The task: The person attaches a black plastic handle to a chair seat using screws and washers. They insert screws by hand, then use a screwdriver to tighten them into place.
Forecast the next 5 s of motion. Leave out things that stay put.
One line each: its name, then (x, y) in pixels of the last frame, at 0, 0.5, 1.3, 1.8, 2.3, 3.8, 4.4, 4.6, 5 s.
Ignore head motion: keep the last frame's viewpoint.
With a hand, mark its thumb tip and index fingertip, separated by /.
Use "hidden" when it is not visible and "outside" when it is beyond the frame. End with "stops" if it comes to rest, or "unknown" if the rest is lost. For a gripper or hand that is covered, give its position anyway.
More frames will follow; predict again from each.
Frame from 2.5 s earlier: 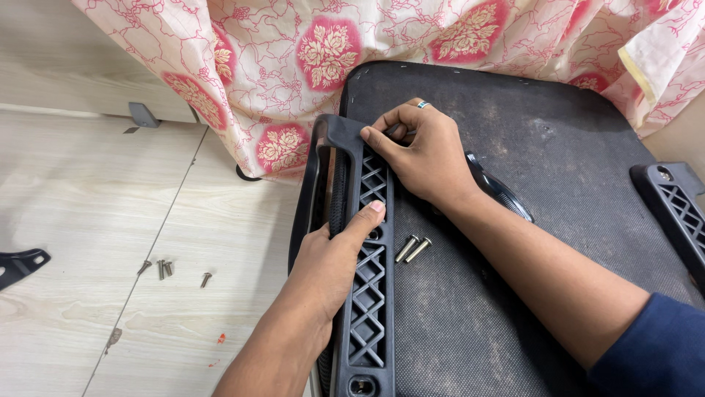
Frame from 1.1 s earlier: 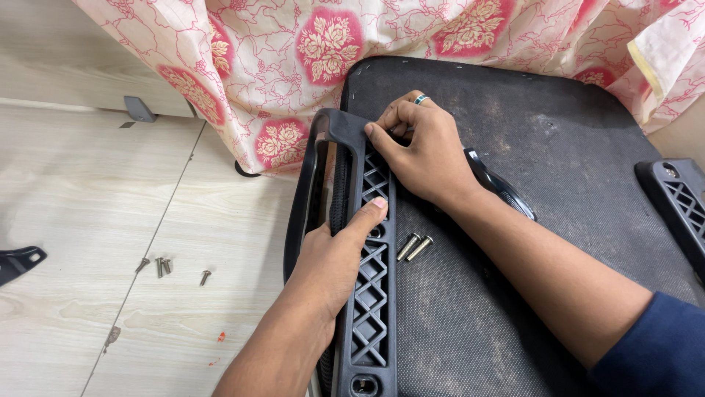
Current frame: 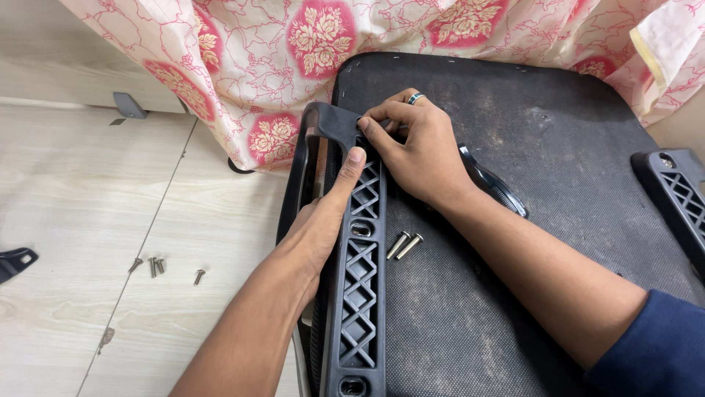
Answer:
left hand: (356, 152)/(363, 209) (369, 150)/(381, 190) (368, 160)/(375, 189) (371, 160)/(375, 188) (369, 162)/(370, 190) (364, 274)/(335, 201) (357, 270)/(359, 239) (356, 268)/(357, 253) (352, 272)/(351, 223)
right hand: (362, 124)/(368, 121) (363, 122)/(367, 119) (359, 130)/(358, 122) (357, 128)/(359, 120) (357, 129)/(358, 120) (412, 260)/(394, 247) (421, 244)/(400, 219) (419, 252)/(397, 227) (428, 240)/(409, 204)

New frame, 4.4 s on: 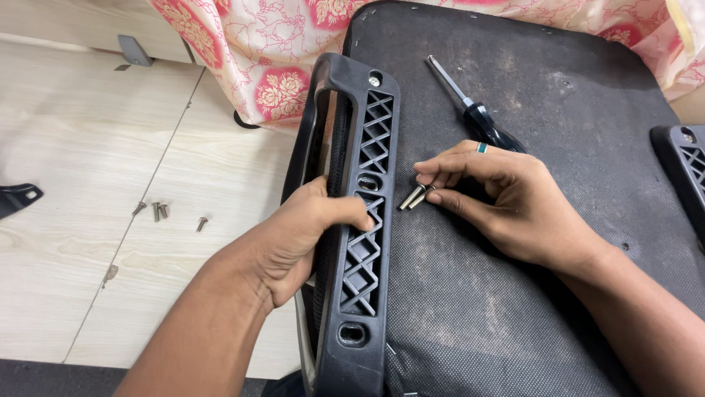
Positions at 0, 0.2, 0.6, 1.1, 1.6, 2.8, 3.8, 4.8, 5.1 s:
silver screw: (421, 197) (422, 198) (427, 194) (429, 166) (389, 172) (375, 185) stops
left hand: (372, 220)/(373, 193) (371, 217)/(371, 206) (366, 221)/(366, 178) (390, 193)/(347, 132) (391, 209)/(350, 141) (395, 206)/(354, 143) (391, 207)/(351, 145) stops
right hand: (438, 200)/(418, 173) (435, 208)/(415, 181) (445, 196)/(429, 158) (447, 166)/(439, 135) (409, 170)/(399, 145) (390, 187)/(372, 175) (369, 196)/(360, 168) (385, 188)/(389, 175) (379, 186)/(367, 170)

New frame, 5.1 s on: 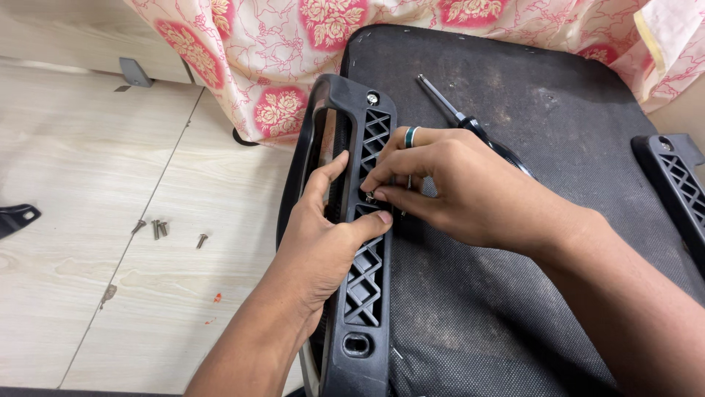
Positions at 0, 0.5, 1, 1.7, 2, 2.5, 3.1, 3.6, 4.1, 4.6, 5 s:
right hand: (377, 201)/(365, 186) (378, 201)/(366, 186) (374, 198)/(376, 182) (372, 201)/(367, 180) (383, 203)/(375, 191) (386, 209)/(375, 196) (383, 201)/(370, 183) (383, 207)/(372, 191) (378, 202)/(383, 188) (387, 204)/(379, 189) (384, 201)/(374, 186)

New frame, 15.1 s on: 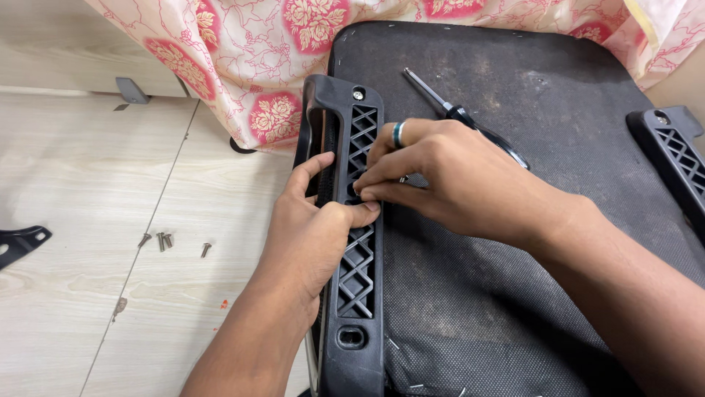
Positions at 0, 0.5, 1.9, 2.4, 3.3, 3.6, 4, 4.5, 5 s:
silver screw: hidden (397, 191) (383, 186) (382, 191) (390, 184) (390, 218) (359, 294) (375, 277) (358, 341)
left hand: (373, 209)/(330, 161) (375, 206)/(320, 175) (372, 229)/(363, 250) (372, 216)/(371, 247) (375, 216)/(376, 246) (371, 210)/(381, 237) (358, 214)/(379, 237) (367, 222)/(376, 237) (373, 221)/(371, 241)
right hand: (370, 197)/(362, 188) (436, 191)/(403, 174) (387, 184)/(382, 163) (389, 184)/(383, 175) (397, 175)/(389, 159) (399, 210)/(388, 196) (361, 281)/(350, 266) (387, 258)/(378, 247) (365, 341)/(360, 328)

